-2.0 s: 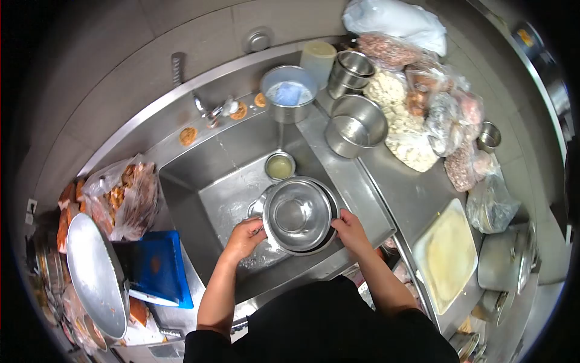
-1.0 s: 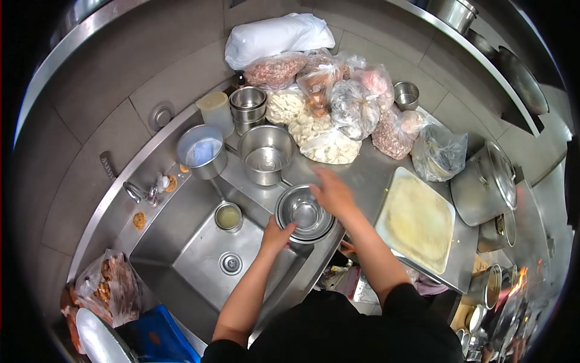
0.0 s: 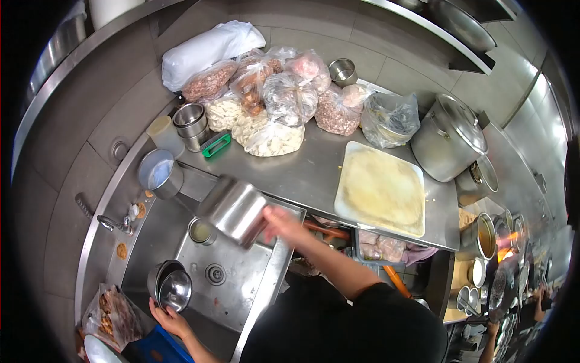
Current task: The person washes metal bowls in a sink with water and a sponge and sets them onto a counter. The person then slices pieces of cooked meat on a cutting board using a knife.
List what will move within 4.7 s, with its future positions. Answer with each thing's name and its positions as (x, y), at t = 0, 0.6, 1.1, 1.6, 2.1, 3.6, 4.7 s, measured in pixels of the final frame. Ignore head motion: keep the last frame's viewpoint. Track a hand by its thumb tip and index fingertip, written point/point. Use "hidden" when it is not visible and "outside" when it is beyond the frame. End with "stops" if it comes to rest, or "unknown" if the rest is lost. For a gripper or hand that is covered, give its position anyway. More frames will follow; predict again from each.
small steel bowl: (175, 290) (184, 293) (199, 312) outside outside outside hidden
larger steel bowl: (165, 282) (195, 281) (201, 294) outside outside hidden hidden
steel pot: (234, 211) (327, 136) stops
left hand: (166, 305)/(159, 300) (200, 300)/(202, 300) (208, 329)/(204, 327) outside outside outside unknown
right hand: (267, 206)/(261, 215) (336, 146)/(337, 131) (249, 254)/(241, 248) outside outside unknown

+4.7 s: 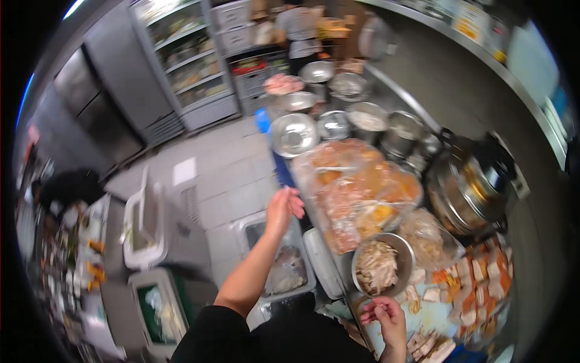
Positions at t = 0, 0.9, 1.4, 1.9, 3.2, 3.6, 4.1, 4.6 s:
left hand: (284, 187)/(295, 193) outside outside outside outside (284, 354)/(284, 351) (391, 342)/(391, 339) (411, 346)/(413, 343)
right hand: (377, 306)/(373, 300) (284, 319)/(286, 315) (295, 335)/(301, 332) (290, 328)/(292, 325) outside outside outside outside

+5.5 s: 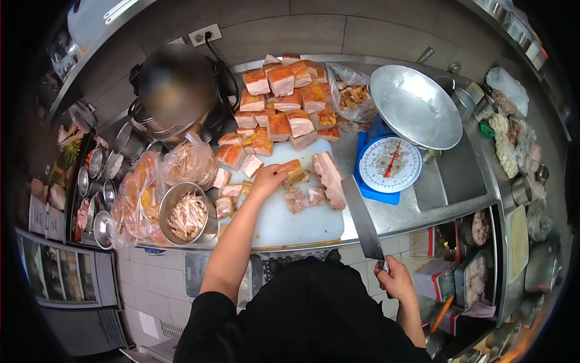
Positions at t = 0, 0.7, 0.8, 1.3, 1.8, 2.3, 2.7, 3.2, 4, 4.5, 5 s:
large kitchen knife: (363, 221) (321, 216) (321, 217) (319, 218) (311, 220) (289, 196) (305, 202) (305, 202) (339, 207) (325, 211) (331, 215)
golden-brown pork piece: (290, 171) (284, 216) (285, 218) (290, 213) (291, 215) (291, 215) (286, 217) stops
pinkish-brown pork chunk: (225, 207) (225, 207) (225, 207) (225, 207) (225, 207) (225, 207) (230, 208) (239, 209) (286, 172) stops
left hand: (286, 174)/(287, 172) (281, 224)/(274, 223) (277, 229)/(266, 222) (291, 222)/(283, 204) (285, 211)/(285, 204) (285, 212)/(285, 205) (237, 208)/(231, 194) (239, 209)/(233, 210) (240, 181)/(233, 173) (239, 178)/(228, 169) (244, 155)/(243, 150)
right hand: (377, 268)/(379, 267) (340, 251)/(345, 246) (340, 252)/(345, 244) (338, 255)/(343, 245) (340, 252)/(344, 242) (311, 221)/(315, 214) (324, 230)/(328, 224) (324, 232)/(329, 227) (347, 247)/(352, 246) (338, 250)/(344, 247) (344, 254)/(350, 252)

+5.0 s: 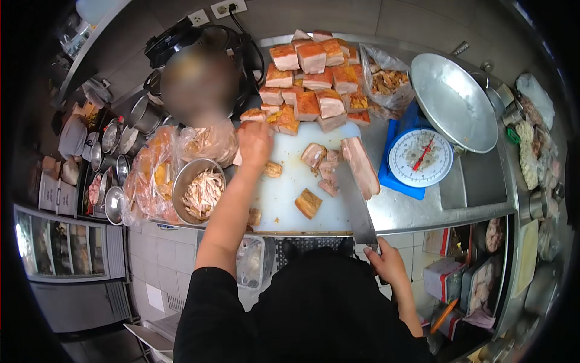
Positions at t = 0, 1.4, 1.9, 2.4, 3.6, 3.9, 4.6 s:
large kitchen knife: (356, 204) (362, 205) (356, 201) (352, 200) (335, 205) (343, 202) (343, 207)
pale pork belly block: (238, 157) (250, 150) (286, 197) (282, 207) hidden hidden (281, 207)
left hand: (268, 133)/(267, 128) (246, 146)/(247, 149) (281, 195)/(279, 180) (283, 205)/(280, 191) (304, 209)/(298, 195) (310, 216)/(310, 187) (315, 199)/(311, 192)
right hand: (366, 248)/(372, 247) (373, 247)/(377, 247) (369, 243)/(375, 244) (366, 240)/(373, 243) (358, 235)/(364, 230) (361, 234)/(367, 227) (360, 241)/(366, 234)

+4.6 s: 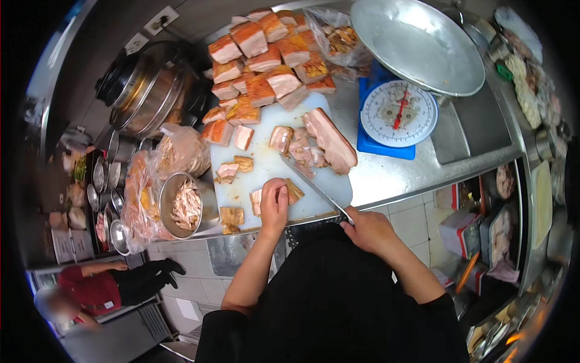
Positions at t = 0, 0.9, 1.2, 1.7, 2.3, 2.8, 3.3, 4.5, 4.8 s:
large kitchen knife: (317, 190) (293, 190) (283, 181) (304, 176) (301, 185) stops
golden-brown pork piece: (290, 191) (284, 190) (284, 190) (278, 192) (241, 197) (254, 200) (257, 199) (276, 197) (276, 198)
pale pork belly block: (256, 201) (256, 201) (256, 201) (256, 201) (256, 201) (256, 201) (256, 201) (256, 201) (283, 200)
left hand: (287, 187)/(282, 180) (286, 185)/(284, 178) (285, 185)/(283, 179) (280, 190)/(276, 180) (235, 202)/(226, 192) (250, 209)/(242, 199) (265, 198)/(242, 184) (275, 203)/(256, 181) (283, 200)/(270, 191)
right hand: (343, 223)/(350, 214) (321, 230)/(329, 226) (310, 219)/(316, 216) (330, 211)/(334, 202) (330, 219)/(335, 212) stops

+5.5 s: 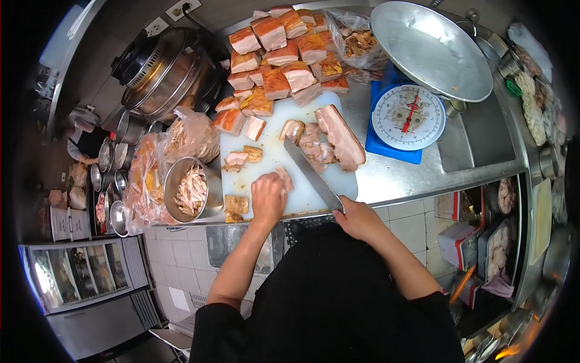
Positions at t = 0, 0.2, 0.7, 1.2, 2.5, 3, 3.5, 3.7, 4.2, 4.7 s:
large kitchen knife: (314, 175) (313, 176) (314, 175) (312, 175) (312, 176) (311, 176) (315, 173) (315, 173) (355, 172) (393, 183)
golden-brown pork piece: (283, 181) (284, 188) (285, 190) (284, 192) (225, 139) stops
pale pork belly block: (285, 184) (286, 188) (284, 189) (283, 192) (224, 139) stops
small pork scraps: (243, 158) (243, 158) (243, 158) (243, 158) (243, 158) (265, 151) (278, 154) (278, 154) (295, 139) (294, 140)
flat browned pork trimmings: (237, 207) (237, 207) (237, 207) (237, 207) (237, 207) (237, 207) (239, 205) (247, 179) (289, 134) (283, 140)
left hand: (286, 192)/(283, 182) (288, 203)/(282, 191) (283, 193)/(280, 176) (284, 195)/(271, 184) (227, 144)/(211, 135) (257, 153)/(254, 152) (247, 196)/(225, 184) (256, 171)/(237, 161) (295, 131)/(281, 123) (340, 140)/(357, 129)
right hand: (337, 211)/(341, 201) (337, 210)/(341, 200) (336, 209)/(341, 199) (335, 210)/(341, 198) (333, 210)/(340, 199) (333, 210)/(340, 198) (335, 208)/(342, 201) (333, 209)/(341, 204) (361, 220)/(366, 218) (392, 230)/(395, 231)

